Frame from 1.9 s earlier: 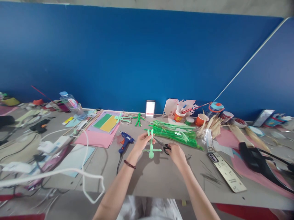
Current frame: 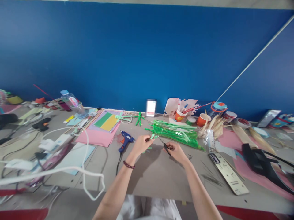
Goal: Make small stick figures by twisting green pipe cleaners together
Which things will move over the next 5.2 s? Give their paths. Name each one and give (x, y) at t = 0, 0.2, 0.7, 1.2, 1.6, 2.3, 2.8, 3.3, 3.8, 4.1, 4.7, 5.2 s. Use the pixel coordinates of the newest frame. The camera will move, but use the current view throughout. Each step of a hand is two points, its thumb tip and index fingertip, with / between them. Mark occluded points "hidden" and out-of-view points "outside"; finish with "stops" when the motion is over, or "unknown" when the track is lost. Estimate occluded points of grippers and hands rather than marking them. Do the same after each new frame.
light green pipe cleaner stick figure: (150, 142) (150, 142) (150, 142) (152, 142) (151, 142) (151, 147) (152, 150) (153, 156) (154, 158) (154, 157) (152, 159) (152, 160)
left hand: (154, 139)/(151, 145) (155, 139)/(151, 145) (154, 139)/(152, 145) (156, 141)/(152, 147) (156, 140)/(153, 146) (155, 137)/(156, 139) (156, 139)/(155, 144) (160, 145)/(159, 150) (161, 146)/(159, 152) (161, 146)/(160, 152) (161, 149)/(159, 154) (161, 149)/(159, 155)
right hand: (162, 148)/(165, 150) (162, 149)/(167, 153) (162, 151)/(171, 155) (162, 148)/(167, 154) (161, 148)/(169, 153) (163, 144)/(166, 149) (166, 146)/(168, 150) (168, 149)/(172, 150) (169, 151)/(175, 152) (167, 150)/(176, 151) (169, 153)/(178, 151) (169, 153)/(179, 152)

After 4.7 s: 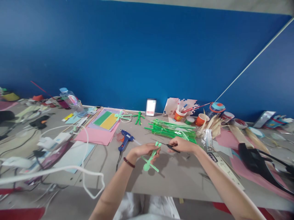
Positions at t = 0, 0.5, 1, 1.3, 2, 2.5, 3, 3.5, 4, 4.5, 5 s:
left hand: (161, 147)/(158, 153) (161, 148)/(159, 153) (162, 151)/(159, 157) (163, 153)/(159, 159) (159, 148)/(158, 154) (161, 150)/(158, 156) stops
right hand: (168, 152)/(178, 149) (169, 152)/(178, 151) (168, 155)/(178, 152) (167, 156)/(176, 153) (166, 153)/(174, 155) (166, 152)/(172, 154) (166, 153)/(172, 156) stops

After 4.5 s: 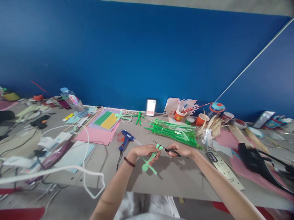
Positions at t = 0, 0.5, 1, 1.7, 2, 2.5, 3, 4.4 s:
light green pipe cleaner stick figure: (152, 159) (152, 158) (152, 158) (153, 143) (151, 142) (152, 139) (152, 141) (151, 141)
black-handled scissors: (167, 149) (167, 149) (167, 147) (166, 133) (163, 132) (164, 131) (165, 130) (163, 135)
left hand: (161, 151)/(158, 156) (160, 151)/(158, 156) (161, 149)/(159, 155) (157, 136)/(160, 134) (156, 135)/(155, 135) (157, 136)/(155, 137) stops
right hand: (168, 154)/(173, 156) (167, 153)/(174, 157) (168, 149)/(171, 155) (162, 136)/(162, 135) (157, 135)/(158, 132) (158, 133)/(159, 134) (159, 132)/(159, 134) (160, 136)/(160, 138)

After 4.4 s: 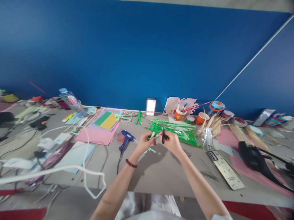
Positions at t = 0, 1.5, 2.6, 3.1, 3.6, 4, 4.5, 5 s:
black-handled scissors: (163, 134) (164, 140) (162, 142) (163, 142) (164, 142) (164, 142) (164, 144) (162, 146)
left hand: (158, 137)/(157, 139) (157, 136)/(157, 135) (156, 135)/(154, 137) (156, 135)/(155, 137) (153, 132)/(153, 129) (149, 129)/(149, 129) (149, 130)/(147, 130) (151, 131)/(150, 132)
right hand: (161, 135)/(160, 137) (160, 141)/(165, 144) (160, 145)/(167, 148) (159, 144)/(166, 148) (161, 145)/(167, 151) (163, 148)/(169, 151) (165, 147)/(166, 147) (158, 144)/(154, 133)

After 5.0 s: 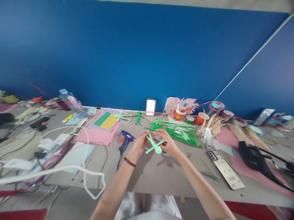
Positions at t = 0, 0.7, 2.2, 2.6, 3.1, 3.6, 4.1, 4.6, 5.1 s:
light green pipe cleaner stick figure: (153, 144) (159, 134) (150, 132) (150, 132) (146, 129) (149, 131) (149, 131) (150, 131) (158, 136)
left hand: (151, 132)/(150, 132) (157, 136)/(158, 138) (155, 134)/(153, 135) (154, 133)/(152, 135) (150, 131)/(148, 132) (152, 132)/(150, 133) (153, 133)/(151, 134) (153, 133)/(150, 130) (159, 138)/(158, 140)
right hand: (158, 144)/(154, 134) (159, 132)/(158, 134) (156, 136)/(154, 136) (155, 136)/(153, 136) (155, 137)/(153, 135) (153, 138)/(153, 138) (154, 138)/(154, 138) (156, 135)/(155, 134) (158, 135)/(156, 135)

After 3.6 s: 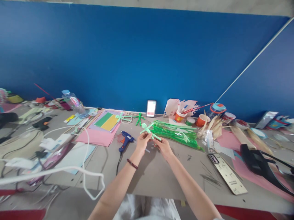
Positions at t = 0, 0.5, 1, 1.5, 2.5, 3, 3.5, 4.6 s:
light green pipe cleaner stick figure: (149, 132) (150, 132) (151, 132) (158, 138) stops
left hand: (152, 134)/(151, 135) (153, 134)/(151, 135) (153, 134)/(151, 131) (160, 139)/(159, 142) (160, 140)/(160, 142) (160, 140)/(161, 143) (158, 138)/(159, 142) (156, 136)/(156, 142)
right hand: (153, 140)/(153, 139) (154, 139)/(154, 139) (156, 137)/(155, 135) (158, 136)/(156, 136) (159, 136)/(159, 139) (162, 133)/(162, 136) (160, 135)/(158, 134) (159, 136)/(159, 137)

